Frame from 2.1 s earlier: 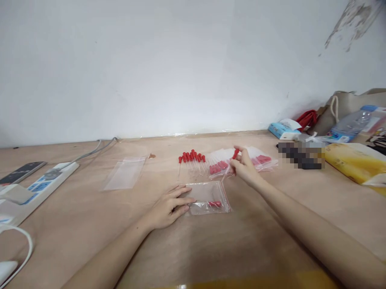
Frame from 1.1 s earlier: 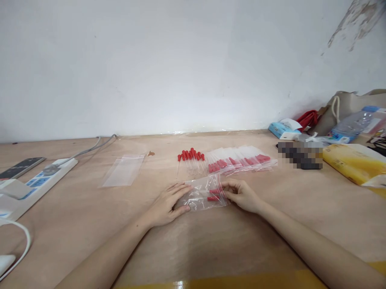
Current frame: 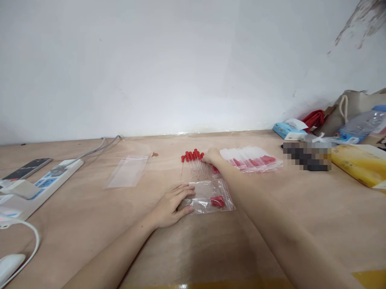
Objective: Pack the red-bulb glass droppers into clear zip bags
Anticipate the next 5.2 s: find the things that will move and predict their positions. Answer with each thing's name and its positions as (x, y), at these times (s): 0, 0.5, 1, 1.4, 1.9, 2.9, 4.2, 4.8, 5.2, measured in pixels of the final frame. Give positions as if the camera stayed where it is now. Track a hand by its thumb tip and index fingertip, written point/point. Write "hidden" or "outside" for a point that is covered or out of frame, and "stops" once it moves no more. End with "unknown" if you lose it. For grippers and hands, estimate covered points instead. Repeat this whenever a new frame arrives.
red-bulb glass dropper: (204, 163) (234, 163) (229, 184) (210, 195) stops
red-bulb glass dropper: hidden (209, 163) (209, 163) (209, 163) (209, 163) (251, 174) (208, 192) stops
red-bulb glass dropper: hidden hidden hidden hidden hidden hidden hidden (204, 164) (222, 159)
right hand: (201, 160)/(203, 157) (238, 155)/(237, 152) (235, 181)/(241, 177) (224, 192)/(222, 191) (214, 160)/(213, 159) (252, 168)/(257, 163) (228, 186)/(222, 186) (203, 164)/(203, 159) (222, 156)/(225, 147)

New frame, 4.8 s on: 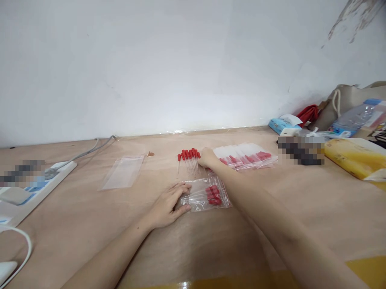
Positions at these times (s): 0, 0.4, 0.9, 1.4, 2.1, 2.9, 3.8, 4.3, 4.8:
clear zip bag: (206, 193) (206, 193) (206, 193) (206, 195) (205, 194) (208, 195) (227, 162) (218, 161) hidden
clear zip bag: hidden hidden hidden hidden (125, 172) (125, 172) (123, 171) (157, 180) (200, 192)
red-bulb glass dropper: (200, 162) (218, 156) (235, 173) (213, 185) (204, 186) (205, 186) hidden hidden hidden
left hand: (189, 206)/(191, 196) (189, 206)/(194, 192) (189, 206)/(194, 189) (189, 206)/(194, 185) (189, 206)/(194, 186) (190, 207)/(197, 191) (133, 174)/(126, 174) unknown
right hand: (200, 162)/(199, 157) (217, 154)/(220, 144) (237, 170)/(243, 168) (221, 186)/(220, 184) (216, 181)/(220, 186) (216, 183)/(218, 188) (233, 157)/(241, 164) (224, 156)/(228, 162) (198, 155)/(200, 154)

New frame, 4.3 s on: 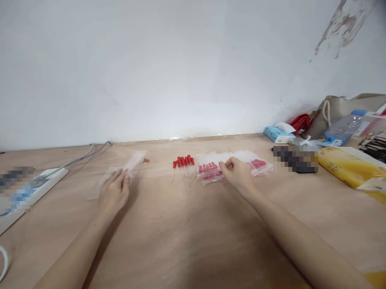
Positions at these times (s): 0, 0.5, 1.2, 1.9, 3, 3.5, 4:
clear zip bag: (151, 189) (194, 202) (196, 204) (197, 203) (195, 203) (200, 205) (200, 205)
red-bulb glass dropper: (194, 169) (195, 167) (234, 181) (219, 194) (200, 210) stops
right hand: (220, 164)/(223, 171) (194, 163)/(196, 162) (230, 177)/(240, 164) (228, 188)/(229, 187) (214, 202)/(216, 210) (203, 167)/(201, 168) (189, 165)/(190, 158)

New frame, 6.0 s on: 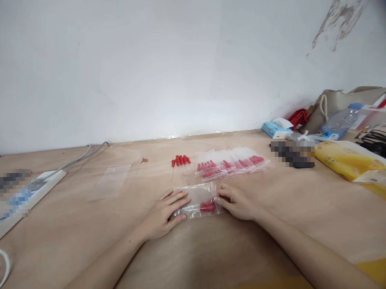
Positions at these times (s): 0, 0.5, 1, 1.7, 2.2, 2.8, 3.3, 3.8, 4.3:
red-bulb glass dropper: hidden hidden hidden (230, 182) (235, 177) (204, 192) (196, 192) stops
red-bulb glass dropper: hidden hidden hidden hidden (191, 165) (191, 165) (191, 165) (190, 166) (231, 176)
right hand: (217, 197)/(215, 202) (206, 167)/(202, 167) unknown

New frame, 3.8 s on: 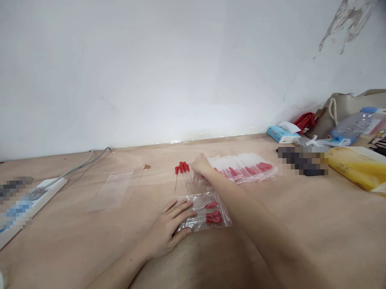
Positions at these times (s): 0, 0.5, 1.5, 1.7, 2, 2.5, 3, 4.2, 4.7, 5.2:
clear zip bag: (205, 211) (205, 211) (203, 210) (204, 210) (200, 210) (200, 210) (200, 210) (211, 212) (212, 213) (232, 201)
red-bulb glass dropper: (206, 221) (206, 221) (206, 220) (206, 219) (204, 218) (204, 218) (204, 218) hidden (212, 223) (233, 212)
red-bulb glass dropper: (205, 217) (205, 217) (205, 216) (205, 215) (203, 213) (203, 213) (203, 213) hidden (211, 218) (232, 207)
red-bulb glass dropper: (204, 207) (204, 207) (204, 207) (204, 206) (201, 204) (201, 204) (201, 204) hidden (210, 212) (230, 199)
red-bulb glass dropper: (195, 173) (240, 186) (202, 203) (202, 202) (200, 200) (200, 200) (200, 200) hidden (209, 206) (230, 194)
red-bulb glass dropper: hidden hidden hidden hidden hidden (190, 175) (238, 180) (208, 203) (208, 202) (229, 190)
right hand: (195, 161)/(197, 155) (243, 183)/(252, 176) (221, 202)/(217, 203) (226, 196)/(219, 193) (199, 175)/(197, 177) (191, 175)/(190, 173) (235, 179)/(242, 162) (231, 207)/(229, 211) (227, 200)/(228, 199) (253, 189)/(249, 187)

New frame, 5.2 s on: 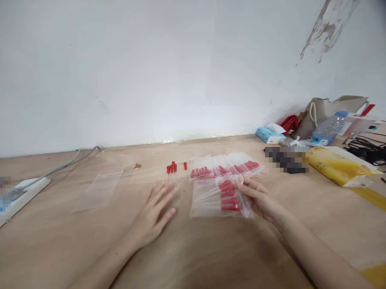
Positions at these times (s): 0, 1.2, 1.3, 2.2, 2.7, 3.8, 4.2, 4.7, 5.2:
clear zip bag: (220, 197) (224, 171) hidden hidden hidden hidden hidden hidden hidden
clear zip bag: (99, 190) (124, 184) (137, 176) (191, 210) (190, 210) (194, 209) (198, 212) stops
red-bulb glass dropper: (186, 173) (186, 173) (185, 173) (233, 184) (235, 185) (202, 206) (198, 214) stops
red-bulb glass dropper: hidden hidden hidden (176, 175) (176, 175) (176, 175) (176, 175) (175, 175) (184, 176)
left hand: (171, 207)/(176, 189) (116, 196)/(123, 195) (121, 194)/(130, 188) (186, 228)/(194, 209) (186, 228)/(193, 210) (185, 223)/(190, 198) (181, 226)/(191, 213) (179, 217)/(185, 208) (174, 208)/(176, 198)
right hand: (239, 185)/(235, 184) (191, 174)/(189, 172) (187, 170)/(186, 165) (236, 179)/(242, 172) (235, 181)/(242, 175) (215, 206)/(216, 204) (220, 205)/(215, 210) (173, 173)/(179, 165) (181, 175)/(181, 172)

